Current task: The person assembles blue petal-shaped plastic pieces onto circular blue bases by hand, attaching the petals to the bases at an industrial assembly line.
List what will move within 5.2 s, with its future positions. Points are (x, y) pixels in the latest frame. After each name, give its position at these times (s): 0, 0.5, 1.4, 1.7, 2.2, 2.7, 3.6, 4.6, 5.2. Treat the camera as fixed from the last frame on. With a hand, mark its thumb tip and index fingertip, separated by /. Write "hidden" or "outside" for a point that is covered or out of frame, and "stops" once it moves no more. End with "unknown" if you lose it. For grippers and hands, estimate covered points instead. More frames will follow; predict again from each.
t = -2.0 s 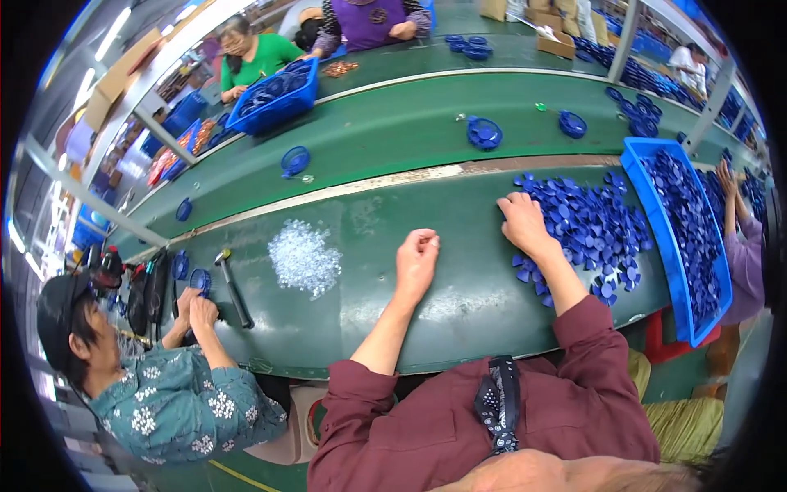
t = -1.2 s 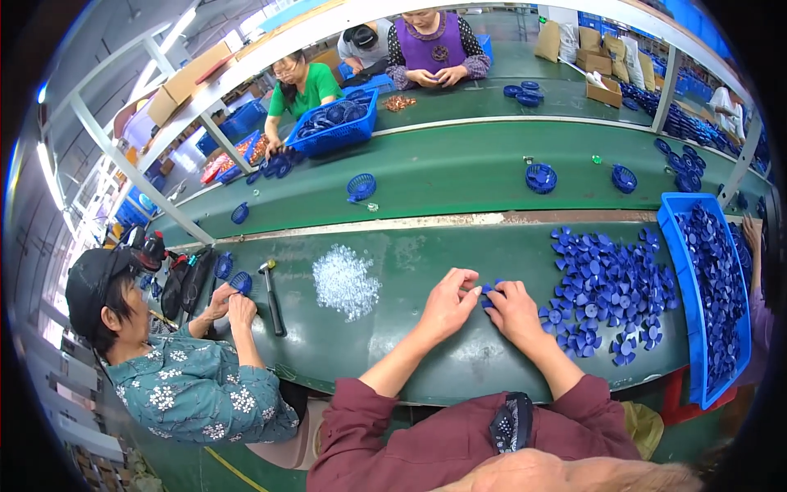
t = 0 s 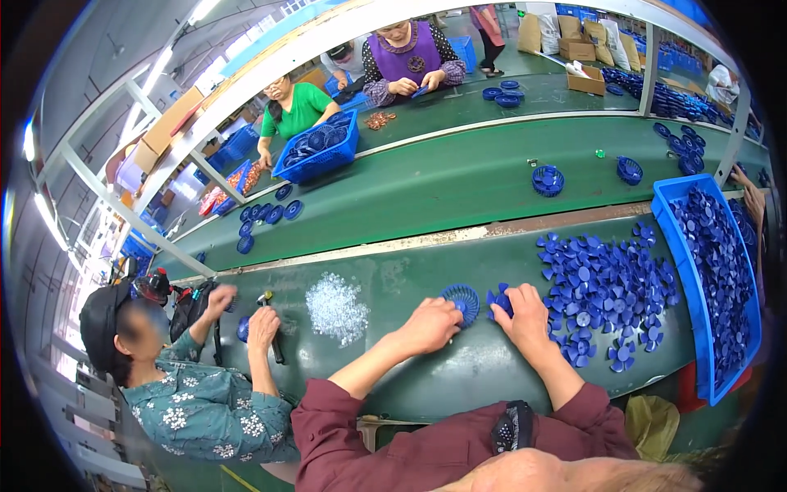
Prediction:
blue round fan housing with wired circuit board: (459, 304) (475, 327) (465, 322) (469, 319) (478, 294) (573, 184) stops
blue plastic fan blade: (502, 303) (489, 344) (464, 321) (469, 317) (479, 294) (573, 181) stops
blue plastic fan blade: hidden hidden hidden hidden hidden (555, 242) (511, 288) (491, 320) (489, 319)
left hand: (456, 330)/(457, 322) (460, 299)/(455, 298) (476, 312)/(472, 300) (474, 312)/(470, 297) (446, 291)/(436, 278) (464, 303)/(461, 289) (477, 306)/(475, 295) (480, 312)/(479, 304) (478, 313)/(478, 304)
right hand: (496, 310)/(507, 297) (479, 327)/(487, 307) (487, 323)/(496, 299) (480, 321)/(485, 308) (484, 282)/(489, 283) (537, 258)/(544, 244) (512, 297)/(509, 288) (494, 323)/(497, 308) (489, 324)/(494, 310)

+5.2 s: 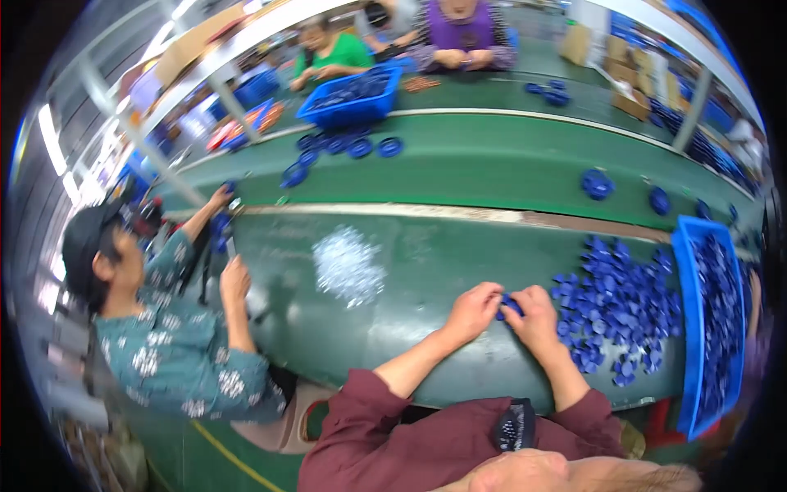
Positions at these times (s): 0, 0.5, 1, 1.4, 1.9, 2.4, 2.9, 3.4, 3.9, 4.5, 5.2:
blue plastic fan blade: (508, 306) (506, 306) (507, 309) (507, 309) (508, 309) (511, 307) (512, 310) (511, 312) (496, 312) (515, 307) (530, 283)
blue round fan housing with wired circuit board: (294, 176) (294, 176) (294, 176) (294, 176) (294, 176) (294, 176) (294, 176) (294, 176) (368, 169) (524, 293) (513, 299)
right hand: (507, 311)/(515, 298) (502, 310)/(511, 298) (505, 305)/(512, 298) (507, 304)/(513, 297) (508, 304)/(513, 298) (511, 303)/(516, 297) (511, 303)/(516, 297) (507, 309)/(513, 302) (495, 310)/(502, 304) (514, 312)/(517, 300) (522, 297)/(537, 282)

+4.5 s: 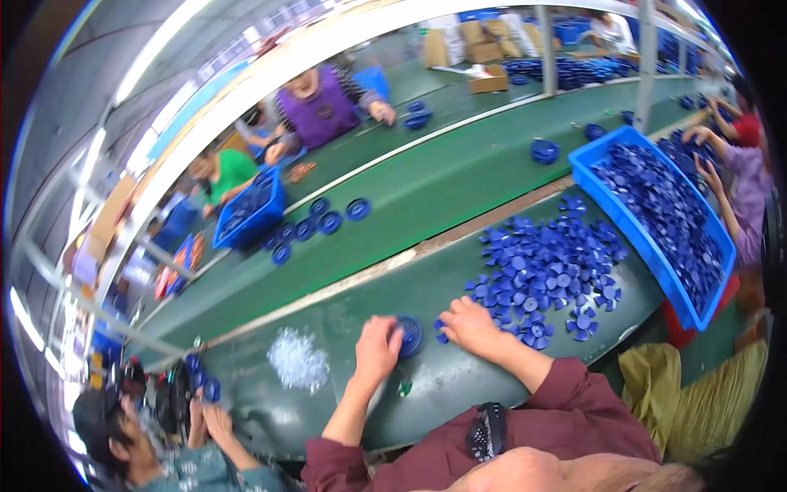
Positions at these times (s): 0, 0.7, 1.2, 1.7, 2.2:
blue plastic fan blade: (446, 328) (442, 306) (431, 344) (427, 337) (421, 334)
blue round fan housing with wired circuit board: (403, 336) (400, 351) (451, 330) (447, 341) (419, 367)
left hand: (401, 335)/(395, 323) (389, 322)/(396, 323) (413, 330)/(421, 330) (418, 335)/(415, 326) (397, 322)/(388, 311)
right hand: (447, 333)/(444, 322) (442, 320)/(448, 301) (430, 347)/(432, 332) (430, 337)/(433, 310) (422, 327)/(435, 325)

